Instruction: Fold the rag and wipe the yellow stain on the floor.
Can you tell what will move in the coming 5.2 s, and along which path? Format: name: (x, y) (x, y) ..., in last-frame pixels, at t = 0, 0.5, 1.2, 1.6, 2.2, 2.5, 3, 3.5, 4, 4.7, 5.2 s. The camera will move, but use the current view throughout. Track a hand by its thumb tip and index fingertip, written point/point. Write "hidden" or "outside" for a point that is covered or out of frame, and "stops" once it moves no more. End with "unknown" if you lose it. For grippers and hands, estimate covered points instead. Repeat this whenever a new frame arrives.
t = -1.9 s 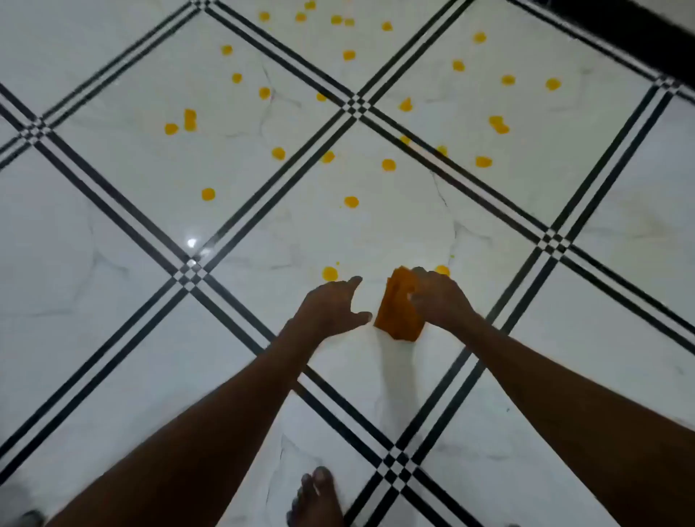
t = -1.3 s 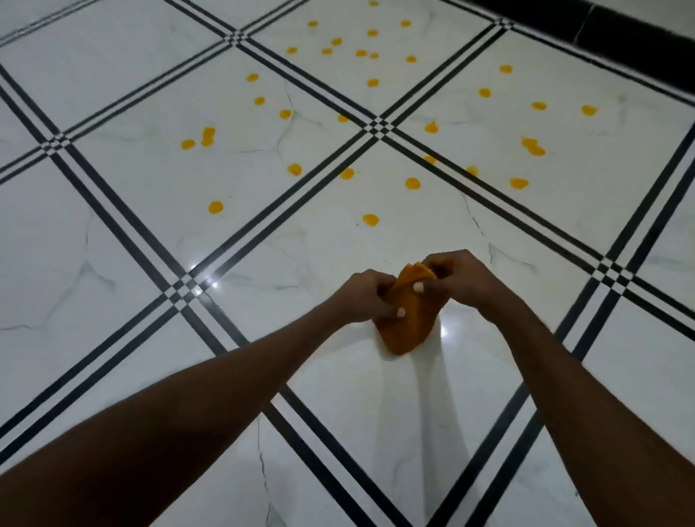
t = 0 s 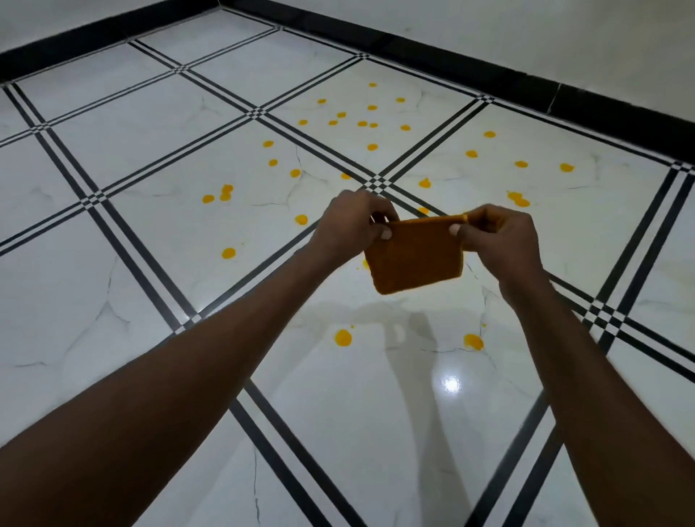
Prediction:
orange rag: (416, 253) (403, 334) (381, 339) (344, 341) (398, 277) (351, 344) (339, 294) (359, 256) (366, 272) (378, 253) (415, 240)
left hand: (386, 230)/(394, 218) (370, 354)/(380, 354) (297, 353)/(301, 294) (283, 356)/(286, 288) (288, 349)/(292, 277) (288, 346)/(289, 274) (286, 338)/(291, 275) (288, 311)/(294, 250) (301, 307)/(297, 245) (299, 306)/(297, 243) (366, 304)/(356, 240)
right hand: (451, 228)/(456, 228) (456, 365)/(448, 352) (354, 346)/(359, 309) (316, 355)/(316, 314) (372, 274)/(391, 252) (322, 354)/(339, 314) (314, 303)/(326, 270) (333, 261)/(348, 232) (339, 265)/(365, 243) (360, 266)/(357, 237) (391, 246)/(398, 222)

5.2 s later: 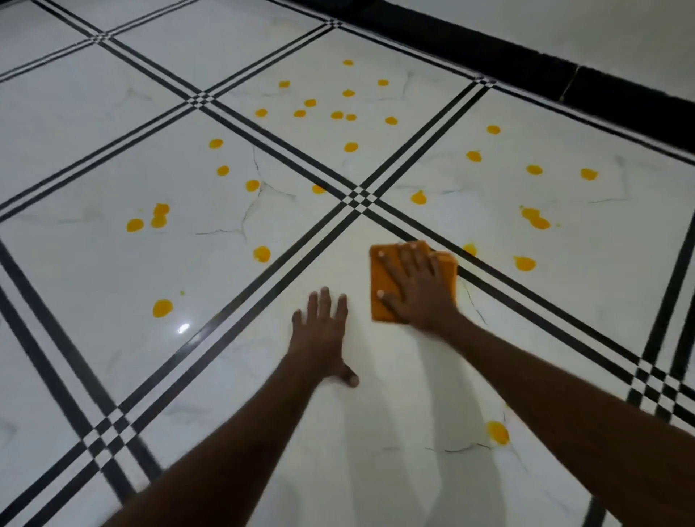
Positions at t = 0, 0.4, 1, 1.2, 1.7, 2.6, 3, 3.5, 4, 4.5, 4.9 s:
orange rag: (413, 283) (442, 315) (515, 331) (507, 430) (481, 427) (565, 317) (574, 337) (554, 341) (480, 292) (545, 261) (541, 269)
left hand: (353, 379)/(335, 288) (355, 378)/(340, 288) (352, 377)/(341, 287) (369, 392)/(362, 296) (358, 395)/(362, 298) (423, 378)/(420, 292) (425, 377)/(420, 290) (422, 356)/(408, 292) (409, 302)/(408, 240) (430, 262)/(447, 220) (441, 274)/(457, 214)
right hand: (382, 292)/(389, 255) (405, 324)/(413, 281) (476, 326)/(498, 293) (464, 417)/(498, 373) (437, 413)/(479, 373) (529, 295)/(570, 285) (535, 328)/(560, 297) (509, 336)/(533, 298) (444, 289)/(464, 252) (507, 252)/(536, 225) (542, 257)/(567, 237)

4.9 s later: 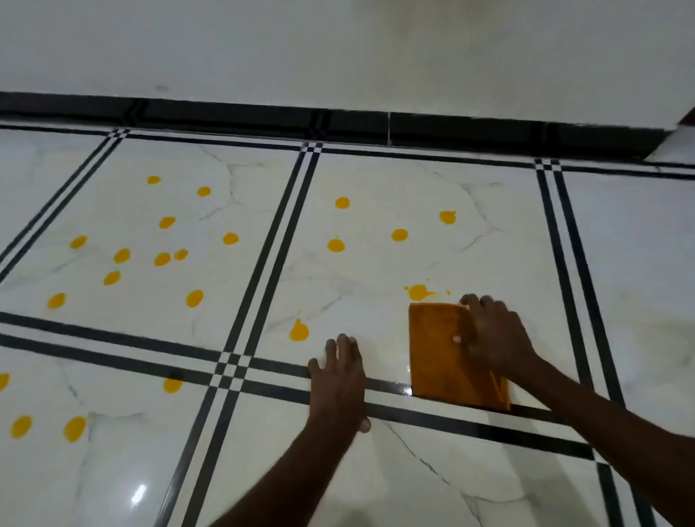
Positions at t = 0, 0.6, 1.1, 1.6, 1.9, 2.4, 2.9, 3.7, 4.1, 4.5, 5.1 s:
orange rag: (456, 354) (443, 238) (465, 333) (395, 347) (385, 315) (355, 318) (318, 352) (349, 242) (387, 218) (372, 219) (394, 270)
left hand: (363, 421)/(347, 337) (387, 382)/(364, 304) (382, 382)/(364, 307) (331, 395)/(279, 322) (314, 403)/(252, 338) (292, 420)/(232, 349) (290, 421)/(232, 350) (315, 359)/(270, 294) (285, 324)/(252, 288) (309, 356)/(248, 294) (308, 357)/(248, 291)
right hand: (451, 342)/(462, 305) (441, 269)/(445, 244) (427, 315)/(456, 289) (361, 353)/(371, 308) (351, 314)/(361, 278) (317, 318)/(330, 283) (288, 363)/(282, 321) (320, 243)/(332, 220) (360, 210)/(376, 190) (342, 217)/(359, 193) (367, 270)/(380, 241)

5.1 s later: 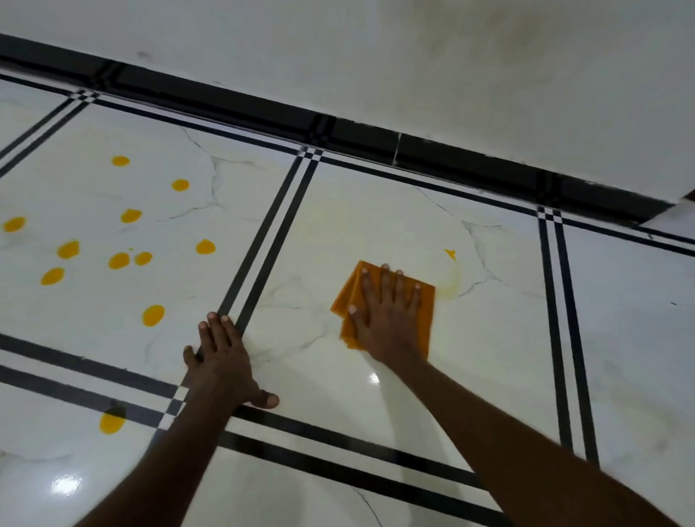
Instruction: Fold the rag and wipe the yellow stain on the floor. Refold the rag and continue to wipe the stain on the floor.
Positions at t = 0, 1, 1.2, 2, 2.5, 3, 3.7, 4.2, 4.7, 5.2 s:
orange rag: (386, 310) (462, 343) (405, 296) (313, 316) (290, 315) (253, 328) (211, 472) outside outside outside
left hand: (280, 401)/(220, 315) (350, 401)/(302, 312) (339, 405)/(302, 311) (263, 451)/(227, 360) (229, 461)/(196, 384) outside/(153, 456) outside outside unknown
right hand: (356, 306)/(373, 274) (431, 322)/(459, 297) (377, 294)/(387, 265) (277, 323)/(286, 286) (253, 322)/(267, 287) (208, 348)/(222, 302) (168, 505)/(131, 470) outside outside outside

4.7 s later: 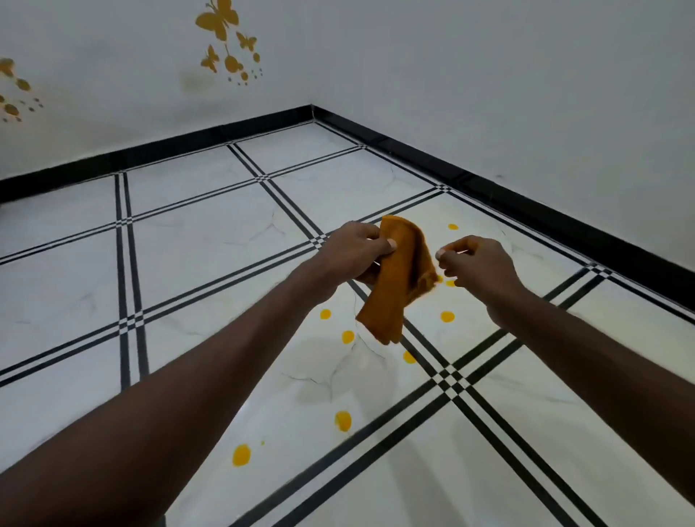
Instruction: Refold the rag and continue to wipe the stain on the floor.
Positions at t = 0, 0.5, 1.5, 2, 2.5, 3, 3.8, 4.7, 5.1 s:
orange rag: (399, 275) (386, 277) (422, 306) (394, 303) (413, 305) (413, 302) (376, 256) (305, 382) (357, 399)
left hand: (395, 240)/(394, 242) (381, 226)/(379, 228) (375, 301)/(374, 295) (387, 208)/(389, 219) (355, 279)/(348, 325) (385, 259)/(381, 264) (335, 225)/(330, 211) (275, 422)/(288, 413) (243, 410)/(236, 389)
right hand: (437, 253)/(437, 254) (423, 246)/(428, 234) (437, 269)/(434, 273) (417, 298)/(402, 288) (417, 255)/(418, 246) (439, 266)/(433, 264) (424, 216)/(427, 206) (351, 391)/(351, 392) (340, 403)/(356, 371)

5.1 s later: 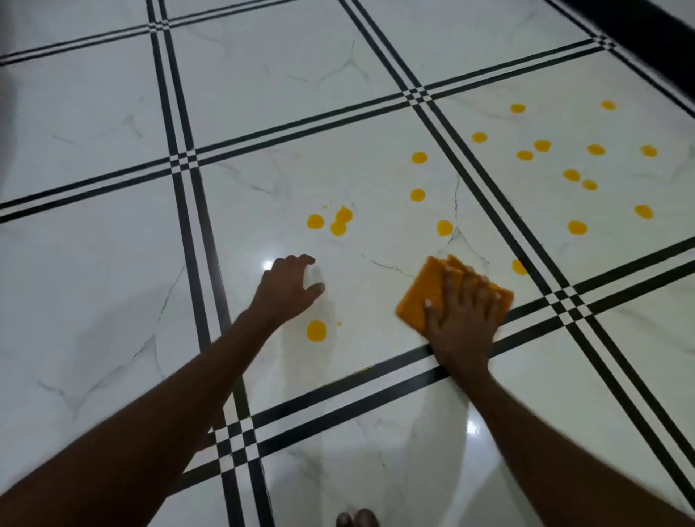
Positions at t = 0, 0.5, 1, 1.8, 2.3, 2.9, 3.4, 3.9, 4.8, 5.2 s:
orange rag: (453, 303) (433, 309) (379, 307) (387, 185) (370, 160) (431, 168) (453, 157) (441, 151) (458, 190) (476, 246)
left hand: (321, 288)/(310, 263) (274, 290)/(263, 250) (268, 277)/(260, 238) (271, 265)/(246, 200) (269, 266)/(246, 198) (342, 212)/(336, 149) (354, 227)/(353, 159) (353, 226)/(353, 157) (403, 230)/(381, 164) (379, 230)/(380, 164)
right hand: (432, 303)/(456, 272) (404, 301)/(438, 277) (348, 307)/(376, 271) (363, 185)/(386, 166) (347, 161)/(364, 148) (410, 166)/(431, 150) (432, 158)/(447, 138) (427, 152)/(426, 137) (440, 195)/(444, 167) (450, 257)/(461, 223)

